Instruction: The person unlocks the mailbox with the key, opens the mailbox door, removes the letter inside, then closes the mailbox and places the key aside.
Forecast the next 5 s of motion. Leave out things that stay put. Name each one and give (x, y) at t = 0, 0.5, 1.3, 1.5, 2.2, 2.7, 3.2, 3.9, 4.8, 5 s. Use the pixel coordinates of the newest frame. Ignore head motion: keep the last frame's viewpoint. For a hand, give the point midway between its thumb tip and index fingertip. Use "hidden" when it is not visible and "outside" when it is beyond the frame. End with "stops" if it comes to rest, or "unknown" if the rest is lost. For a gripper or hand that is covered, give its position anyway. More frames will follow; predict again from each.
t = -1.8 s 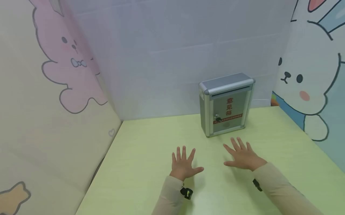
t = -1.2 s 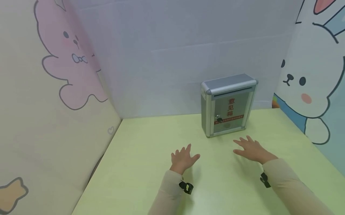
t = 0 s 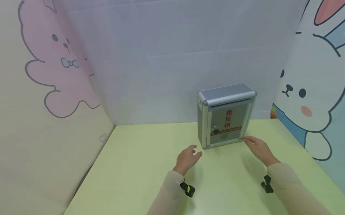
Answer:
silver metal mailbox: (226, 117) (226, 117) (227, 117) (227, 117) (224, 121) (220, 126) (219, 131) (210, 137) (208, 140) (208, 140)
left hand: (198, 149) (201, 137) (205, 132) (206, 132) (202, 135) (197, 139) (194, 144) (183, 150) stops
right hand: (244, 138) (252, 123) (248, 116) (248, 116) (246, 124) (244, 130) (243, 138) (236, 145) (207, 158) (192, 162)

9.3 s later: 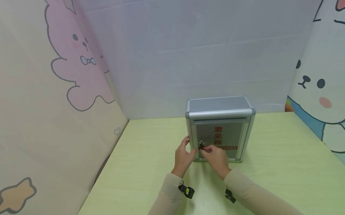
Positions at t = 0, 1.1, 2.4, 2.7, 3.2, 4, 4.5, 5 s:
black-headed key: (202, 146) (202, 149) (206, 156) (206, 157) (209, 160) (211, 163) stops
left hand: (191, 142) (189, 141) (189, 141) (189, 141) (189, 141) (190, 146) (206, 145) (208, 136)
right hand: (202, 151) (201, 154) (205, 163) (206, 164) (210, 168) stops

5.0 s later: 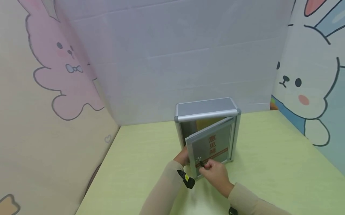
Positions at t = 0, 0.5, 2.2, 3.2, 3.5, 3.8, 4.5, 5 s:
stack of yellow and pink envelopes: (204, 124) (205, 125) hidden (184, 148) (180, 152) (176, 156) (166, 164) (166, 171)

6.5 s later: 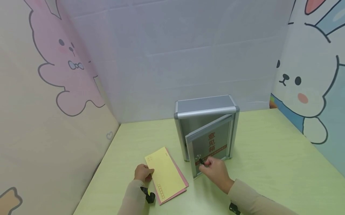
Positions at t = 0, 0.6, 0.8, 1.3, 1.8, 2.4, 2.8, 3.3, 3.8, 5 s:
black-headed key: (202, 161) (202, 161) (202, 161) (201, 160) (201, 160) (200, 159) (199, 157) (198, 155) (197, 154) (193, 149)
left hand: (150, 171) (147, 162) (152, 159) (158, 156) (165, 155) (172, 155) (173, 153) (175, 147) (179, 144) (181, 142)
right hand: (203, 168) (203, 168) (203, 168) (202, 168) (202, 167) (202, 166) (200, 165) (198, 163) (197, 161) (193, 155)

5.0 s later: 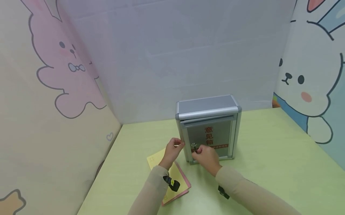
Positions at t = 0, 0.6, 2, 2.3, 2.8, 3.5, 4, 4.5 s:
right hand: (195, 156) (194, 155) (193, 153) stops

